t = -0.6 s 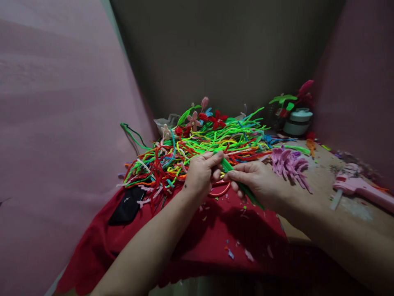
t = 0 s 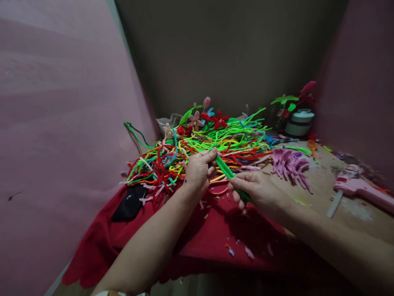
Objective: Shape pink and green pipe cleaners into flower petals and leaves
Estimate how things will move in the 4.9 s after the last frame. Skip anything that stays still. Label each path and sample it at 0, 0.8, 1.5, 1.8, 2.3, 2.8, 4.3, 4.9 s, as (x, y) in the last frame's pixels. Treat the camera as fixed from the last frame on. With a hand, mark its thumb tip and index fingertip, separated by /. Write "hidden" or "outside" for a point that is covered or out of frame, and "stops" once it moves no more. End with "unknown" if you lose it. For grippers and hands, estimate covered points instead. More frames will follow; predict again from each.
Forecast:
green pipe cleaner leaf: (228, 173) (229, 171) (230, 171) (228, 172) (227, 171) (235, 175) (237, 169) (237, 165)
left hand: (219, 148)/(220, 156) (233, 160)/(225, 174) (231, 157)/(219, 166) (223, 152)/(216, 160) (217, 152)/(214, 159) (237, 174)/(252, 161) (238, 175)/(234, 178) (236, 173)/(234, 176)
right hand: (229, 181)/(231, 190) (231, 181)/(233, 189) (231, 180)/(232, 188) (230, 181)/(231, 192) (231, 181)/(231, 190) (236, 183)/(240, 192) (244, 172)/(242, 175) (243, 177)/(241, 179)

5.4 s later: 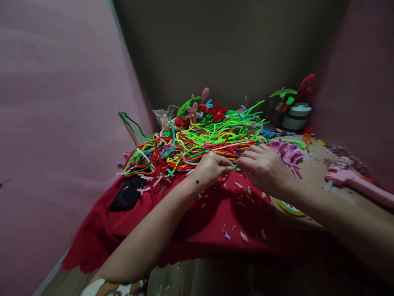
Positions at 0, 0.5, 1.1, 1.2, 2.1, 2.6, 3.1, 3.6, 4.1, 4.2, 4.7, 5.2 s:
green pipe cleaner leaf: (236, 168) (246, 163) (235, 157) (198, 172) (233, 154) (223, 152) (225, 156) (226, 158) (227, 165) (226, 164) (227, 167) (230, 164)
left hand: (235, 170)/(235, 173) (236, 164)/(238, 169) (232, 161)/(229, 166) (232, 163)/(230, 168) (226, 151)/(224, 151) (234, 155)/(225, 165) (229, 151)/(226, 153) (225, 145)/(217, 150) (226, 151)/(220, 158) (225, 151)/(220, 158) (222, 151)/(218, 157) (224, 144)/(222, 146)
right hand: (239, 163)/(240, 168) (238, 163)/(241, 166) (233, 163)/(233, 167) (235, 165)/(234, 171) (237, 159)/(238, 163) (231, 163)/(233, 169) (230, 166)/(235, 169) (232, 167)/(237, 172) (228, 170)/(240, 176) (228, 171)/(240, 177) (229, 174)/(243, 180) (233, 172)/(246, 179)

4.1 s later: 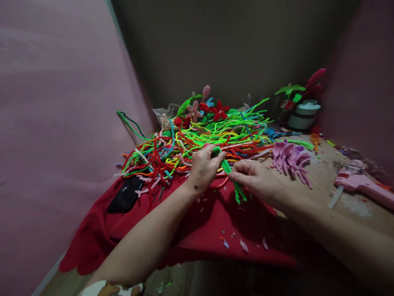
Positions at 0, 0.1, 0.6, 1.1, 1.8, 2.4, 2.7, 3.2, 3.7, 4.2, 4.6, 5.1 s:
green pipe cleaner leaf: (227, 169) (226, 168) (227, 171) (230, 168) (237, 179) (241, 177) (241, 178) (242, 183) (242, 186) (244, 187) (241, 184) (240, 187)
left hand: (226, 153)/(220, 161) (225, 153)/(220, 161) (222, 153)/(217, 160) (224, 147)/(222, 148) (234, 159)/(232, 162) (234, 168)/(235, 166) (236, 168)/(236, 166) (238, 171)/(237, 170) (242, 170)/(241, 169) (244, 168)/(241, 169) (243, 164)/(237, 167) (237, 166)/(235, 169)
right hand: (228, 174)/(241, 181) (228, 175)/(241, 182) (229, 179)/(244, 186) (233, 176)/(247, 184) (236, 170)/(238, 173) (238, 167)/(238, 167) (238, 169)/(238, 168) (239, 174)/(243, 173) (240, 177)/(243, 176) (240, 176)/(242, 173) (237, 172)/(230, 176) (234, 176)/(231, 181)

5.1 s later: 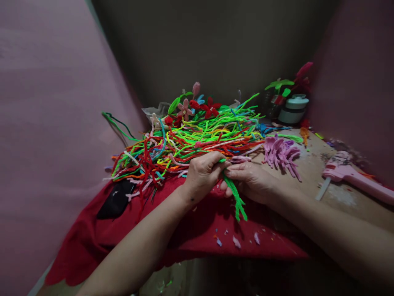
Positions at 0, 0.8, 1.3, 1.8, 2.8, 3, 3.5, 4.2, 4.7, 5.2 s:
green pipe cleaner leaf: (231, 185) (225, 172) (223, 171) (224, 166) (220, 167) (219, 164) (276, 118) (261, 141) stops
left hand: (228, 163)/(226, 167) (221, 156)/(218, 158) (222, 155)/(217, 163) (211, 142)/(210, 142) (219, 152)/(215, 158) (208, 143)/(207, 146) (198, 141)/(198, 146) (204, 151)/(205, 140) (211, 163)/(208, 156) (211, 164)/(210, 159)
right hand: (225, 174)/(222, 179) (223, 177)/(224, 179) (223, 177)/(225, 182) (225, 174)/(224, 178) (224, 176)/(222, 182) (223, 176)/(222, 182) (267, 127)/(265, 126) (243, 152)/(241, 154) (237, 161)/(234, 162) (236, 163)/(233, 162)

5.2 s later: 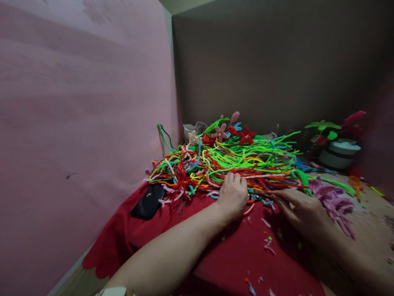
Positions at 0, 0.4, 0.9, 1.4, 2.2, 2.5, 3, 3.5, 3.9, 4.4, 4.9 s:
long green pipe cleaner: hidden hidden hidden hidden (248, 164) (258, 142) (283, 121) (251, 155) (233, 158) (213, 148) (273, 176)
left hand: (244, 190)/(242, 185) (251, 197)/(248, 184) (258, 204)/(258, 190) (264, 210)/(263, 205) (246, 182)/(241, 160) (243, 177)/(244, 170) (242, 177)/(242, 172) (261, 180)/(261, 172) (246, 161)/(247, 164) (222, 151)/(226, 154) (275, 195)/(280, 203)
right hand: (275, 198)/(270, 195) (275, 198)/(268, 196) (246, 177)/(242, 180) (228, 180)/(226, 182) (243, 164)/(248, 165) (257, 143)/(258, 141) (282, 119)/(289, 120) (251, 160)/(252, 162) (263, 178)/(251, 165) (272, 177)/(256, 168) (273, 187)/(273, 191)

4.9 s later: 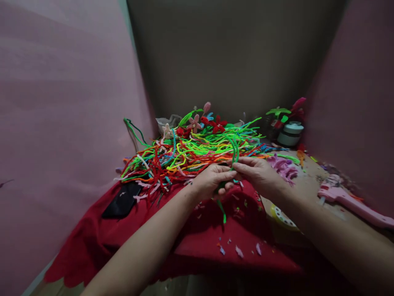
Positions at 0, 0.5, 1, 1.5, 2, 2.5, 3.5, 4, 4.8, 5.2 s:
long green pipe cleaner: (235, 156) (245, 165) (247, 162) (251, 161) (244, 161) (244, 162) (241, 159) (235, 158) (239, 169) (249, 174)
left hand: (236, 172)/(242, 178) (236, 180)/(234, 185) (240, 180)/(239, 185) (239, 171)/(236, 178) (243, 176)/(241, 185) (239, 178)/(234, 185) (243, 176)/(242, 176) (235, 170)/(231, 175) (234, 173)/(230, 179) (236, 180)/(233, 180)
right hand: (235, 165)/(236, 169) (245, 161)/(246, 162) (245, 169)/(245, 164) (244, 169)/(236, 163) (242, 176)/(237, 169) (246, 174)/(244, 169) (242, 172)/(243, 171) (241, 177)/(237, 179) (237, 178)/(234, 183) (244, 179)/(246, 186)

